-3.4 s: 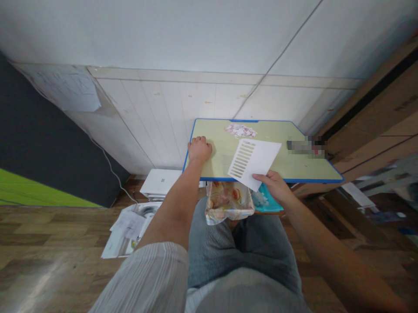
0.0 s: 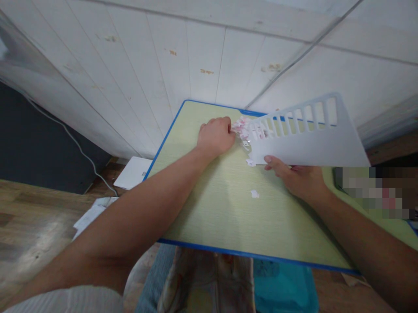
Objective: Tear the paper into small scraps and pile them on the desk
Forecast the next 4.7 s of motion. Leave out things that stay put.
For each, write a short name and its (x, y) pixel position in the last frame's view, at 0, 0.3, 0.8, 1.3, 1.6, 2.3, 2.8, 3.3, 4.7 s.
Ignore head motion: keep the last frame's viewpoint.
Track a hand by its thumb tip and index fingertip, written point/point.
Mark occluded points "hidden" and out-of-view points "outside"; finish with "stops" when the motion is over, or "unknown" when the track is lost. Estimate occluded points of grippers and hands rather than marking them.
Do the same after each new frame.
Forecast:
white slotted plastic panel: (305, 136) (301, 138) (304, 133) (299, 135) (299, 136) (296, 140) (303, 135) (300, 136) (298, 140)
right hand: (264, 157)/(268, 170) (261, 162)/(269, 174) (264, 155)/(272, 172) (267, 157)/(272, 175) (265, 159)/(272, 176) (264, 164)/(277, 183) (267, 159)/(280, 181) (267, 160)/(280, 181) (271, 164)/(283, 182)

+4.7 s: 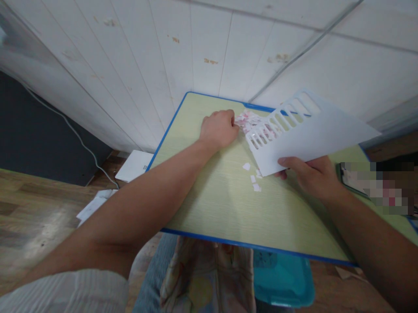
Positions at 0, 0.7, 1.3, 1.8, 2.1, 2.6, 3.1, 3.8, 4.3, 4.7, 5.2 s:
white slotted plastic panel: (303, 134) (307, 132) (304, 131) (303, 133) (308, 134) (294, 146) (296, 141) (295, 141) (302, 137) (296, 139) (293, 143)
small clump of white paper scraps: (256, 184) (256, 184) (256, 184) (256, 184) (256, 184) (254, 194) stops
right hand: (274, 158)/(285, 176) (270, 159)/(284, 177) (268, 158)/(281, 179) (264, 162)/(281, 182) (267, 162)/(283, 183) (262, 176)/(276, 190) (259, 171)/(277, 190) (261, 172)/(277, 190) (266, 163)/(284, 184) (266, 168)/(282, 188) (262, 171)/(280, 190)

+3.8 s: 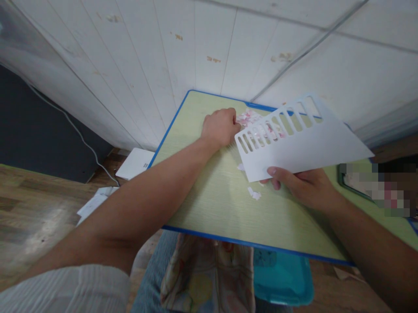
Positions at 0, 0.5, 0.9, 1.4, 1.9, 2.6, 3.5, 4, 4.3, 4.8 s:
white slotted plastic panel: (297, 141) (304, 137) (298, 139) (294, 142) (300, 137) (300, 138) (302, 136) (299, 138) (299, 138) (303, 138)
right hand: (262, 171)/(278, 189) (267, 162)/(285, 184) (267, 168)/(283, 187) (263, 170)/(281, 189) (267, 163)/(278, 183) (268, 165)/(286, 184) (267, 161)/(282, 182) (264, 161)/(279, 183) (267, 162)/(284, 182) (283, 166)/(293, 173)

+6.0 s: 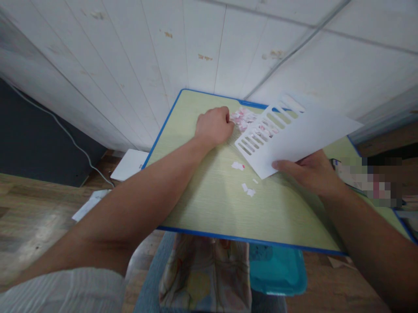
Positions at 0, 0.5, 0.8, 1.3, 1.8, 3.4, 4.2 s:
white slotted plastic panel: (292, 135) (291, 136) (289, 136) (282, 146) (292, 130) (287, 139) (318, 179)
small clump of white paper scraps: (249, 190) (249, 190) (249, 190) (249, 190) (249, 190) (249, 190) (269, 224)
right hand: (268, 163)/(270, 152) (269, 165)/(270, 153) (265, 168)/(272, 172) (256, 176)/(261, 179) (256, 159)/(263, 169) (254, 171)/(274, 183) (282, 212)/(305, 226)

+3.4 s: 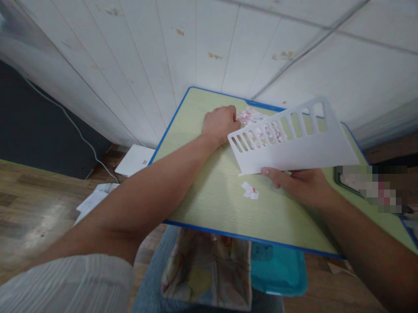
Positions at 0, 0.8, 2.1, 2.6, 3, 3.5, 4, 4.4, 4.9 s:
white slotted plastic panel: (294, 141) (324, 181) (331, 198) (347, 199) (345, 197) outside (359, 112) (339, 116) (333, 118)
small clump of white paper scraps: (250, 190) (272, 224) (285, 240) (291, 239) hidden hidden hidden hidden hidden
right hand: (259, 171)/(279, 184) (286, 213)/(308, 228) (301, 225)/(316, 228) (317, 220)/(326, 215) (322, 223)/(332, 209) (348, 174)/(364, 174) (305, 131)/(308, 142) (293, 140)/(302, 153) (290, 137)/(296, 147)

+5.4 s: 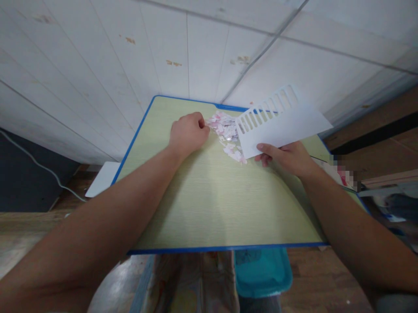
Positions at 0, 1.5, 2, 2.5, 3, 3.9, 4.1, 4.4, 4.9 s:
white slotted plastic panel: (281, 123) (275, 129) (275, 129) (278, 127) (279, 126) (275, 129) (278, 126) (278, 128) (275, 132)
left hand: (202, 128)/(204, 130) (203, 128)/(205, 129) (204, 129)/(204, 130) (210, 132)/(207, 134) stops
right hand: (252, 147)/(260, 156) (246, 155)/(257, 168) (244, 158)/(261, 171) (245, 152)/(256, 163) (244, 156)/(258, 167) (243, 156)/(257, 169) (244, 156)/(258, 168) (247, 154)/(259, 167) (244, 164)/(259, 177)

